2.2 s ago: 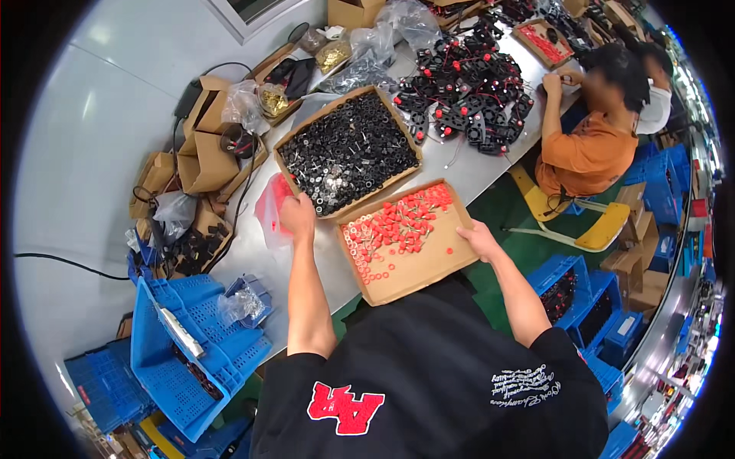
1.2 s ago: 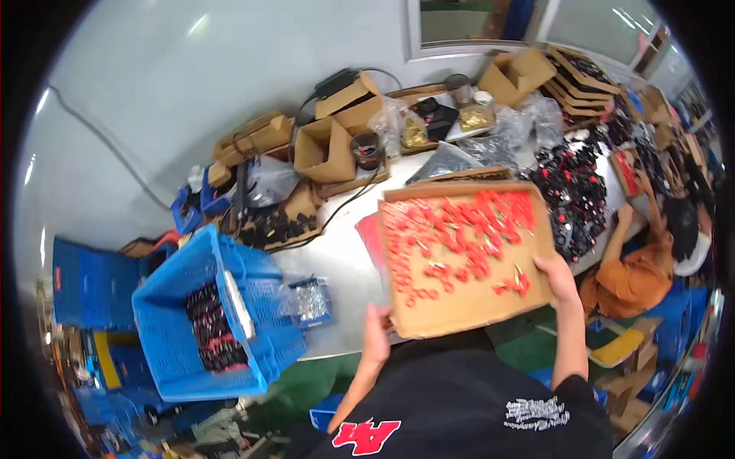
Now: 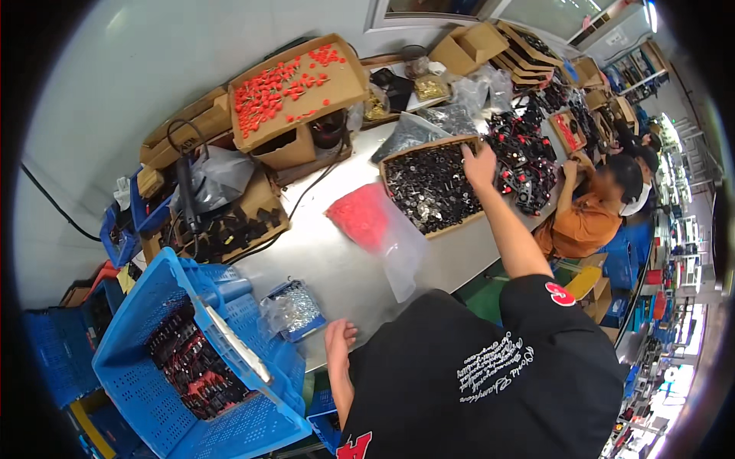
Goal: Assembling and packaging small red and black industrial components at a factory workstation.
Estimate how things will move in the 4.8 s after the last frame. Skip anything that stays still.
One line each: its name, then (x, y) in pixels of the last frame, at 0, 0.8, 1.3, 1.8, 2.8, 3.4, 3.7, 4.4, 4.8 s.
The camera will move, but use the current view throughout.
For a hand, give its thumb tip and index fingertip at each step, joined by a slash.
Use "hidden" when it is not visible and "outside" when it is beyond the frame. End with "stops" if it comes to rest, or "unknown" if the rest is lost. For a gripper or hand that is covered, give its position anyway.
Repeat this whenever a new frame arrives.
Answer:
cardboard tray of black parts: (436, 186) (430, 189) (457, 235) (443, 250) (438, 247) (444, 244) stops
clear bag of red parts: (376, 229) (376, 229) (376, 229) (376, 229) (470, 86) (444, 58) stops
large zip bag of black washers: (407, 135) (407, 135) (407, 135) (407, 135) (407, 135) (407, 135) (417, 152) (418, 158) (377, 234)
clear bag of dark screws: hidden hidden (470, 163) (470, 163) (470, 163) (470, 163) (470, 163) (470, 163) (452, 161)
left hand: (343, 321)/(347, 320) (388, 213)/(378, 221) (409, 259)/(404, 273) (386, 281)/(368, 284) (400, 282)/(389, 285) (395, 288)/(387, 294) (394, 281)/(387, 289) (363, 236)/(362, 226) (365, 265)/(358, 241)
right hand: (462, 147)/(476, 143) (480, 167)/(473, 175) (501, 206)/(495, 214) (443, 243)/(453, 208) (486, 62)/(477, 63) (459, 68)/(475, 61) (433, 143)/(438, 141) (434, 142)/(423, 158) (444, 157)/(467, 135)

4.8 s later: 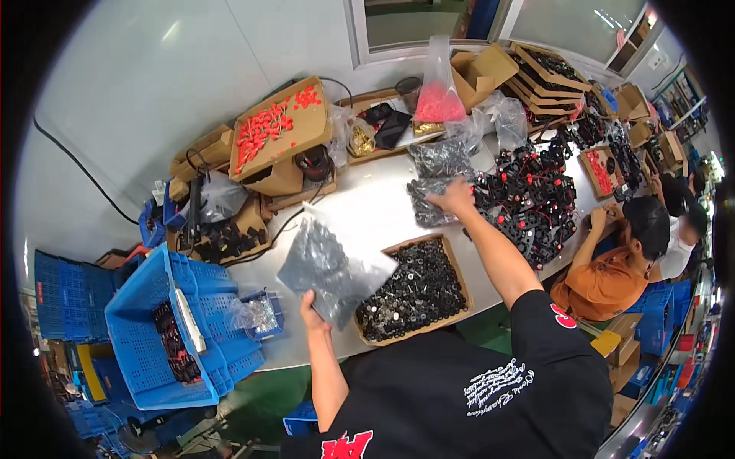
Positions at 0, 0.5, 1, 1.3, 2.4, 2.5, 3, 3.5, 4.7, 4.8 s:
large zip bag of black washers: (331, 266) (354, 269) (370, 276) (376, 282) (481, 97) (484, 69) (479, 67) (479, 67) hidden hidden
clear bag of dark screws: (436, 202) (437, 203) (457, 198) (481, 83) hidden hidden hidden hidden hidden hidden
clear bag of dark screws: (441, 158) (441, 158) (441, 158) (441, 158) (441, 158) (441, 158) (438, 162) (454, 136) (465, 139) (465, 139)
left hand: (309, 291)/(317, 270) (332, 290)/(339, 273) (343, 293)/(350, 280) (348, 301)/(354, 286) (380, 260)/(387, 264) (373, 283)/(377, 287) (359, 303)/(345, 306) (357, 303)/(349, 307) (359, 326)/(355, 332) (360, 325)/(355, 331)
right hand: (426, 197)/(459, 174) (442, 195)/(469, 186) (471, 184)/(474, 176) (500, 91)/(496, 90) (500, 103)/(491, 102) (500, 77)/(489, 79) (440, 162)/(470, 161) (470, 134)/(460, 136) (457, 271)/(460, 258) (458, 266)/(462, 251)

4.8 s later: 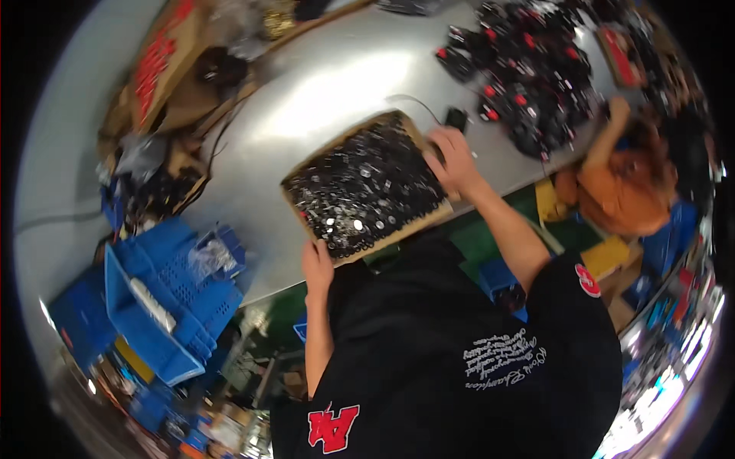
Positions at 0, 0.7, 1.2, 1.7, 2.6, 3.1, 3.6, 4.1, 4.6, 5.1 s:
cardboard tray of black parts: (367, 187) (366, 183) (366, 183) (366, 183) (366, 183) (366, 183) (364, 153) (358, 147) (363, 173) (320, 158)
round black stool: hidden (422, 323) (414, 259) (401, 303) (392, 275) (384, 248) hidden hidden hidden hidden
small blue bin of nuts: (218, 255) (218, 255) (218, 255) (218, 255) (218, 255) (219, 249) (250, 233) (273, 229) (278, 234) (283, 236)
small clear bag of metal pieces: (209, 259) (209, 259) (209, 259) (209, 259) (209, 259) (209, 259) (209, 259) (209, 259) (209, 259) (264, 249)
left hand: (322, 239)/(319, 245) (313, 231)/(316, 238) (295, 238)/(292, 239) (282, 253)/(292, 245) (298, 236)/(292, 238) (242, 246)/(238, 252) (280, 232)/(275, 237) (306, 240)/(301, 244) (261, 266)/(247, 269) (268, 266)/(266, 256)
right hand: (432, 154)/(435, 134) (414, 332)/(416, 330) (407, 268)/(409, 262) (406, 279)/(405, 277) (391, 210)/(384, 194) (438, 198)/(445, 193) (447, 146)/(448, 134) (439, 129)/(440, 120) (407, 202)/(438, 161) (365, 183)/(387, 136)

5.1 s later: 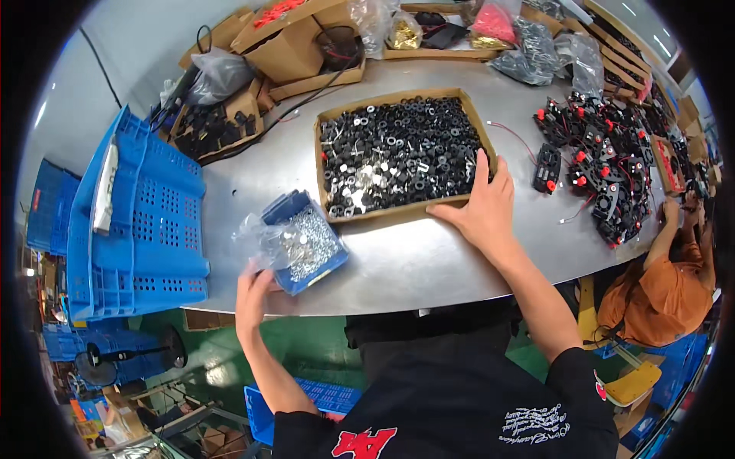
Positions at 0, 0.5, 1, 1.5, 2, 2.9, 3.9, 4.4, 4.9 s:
cardboard tray of black parts: (402, 155) (386, 141) (394, 142) (397, 144) (391, 154) (384, 173) (391, 175) stops
small blue bin of nuts: (303, 242) (324, 261) (469, 241) (508, 213) (527, 231) stops
small clear bag of metal pieces: (271, 242) (289, 259) (450, 225) (491, 195) (501, 191) (527, 153) (395, 101) stops
left hand: (264, 266)/(267, 256) (293, 277)/(294, 267) (427, 243)/(421, 224) (398, 197)/(394, 195) (394, 216)/(391, 213) (406, 242)/(404, 229) (354, 148)/(352, 127) (378, 192)/(371, 185) (453, 220)/(444, 209)
right hand: (441, 208)/(488, 152) (419, 185)/(468, 135) (500, 247)/(497, 220) (544, 218)/(543, 201) (497, 206)/(509, 174) (553, 106)/(527, 115) (542, 165)/(550, 141) (601, 177)/(609, 170) (602, 168)/(609, 164)

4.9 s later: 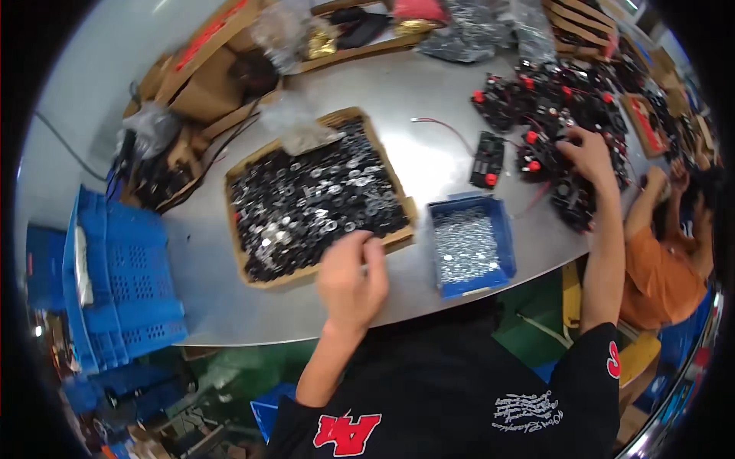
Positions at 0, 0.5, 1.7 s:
black fan assembly with red knob: (571, 145) (588, 147) (408, 294)
left hand: (370, 246)/(360, 235) (240, 244)/(235, 241) (389, 305)/(372, 267)
right hand: (562, 144)/(572, 138) (578, 144)/(600, 134) (413, 305)/(403, 276)

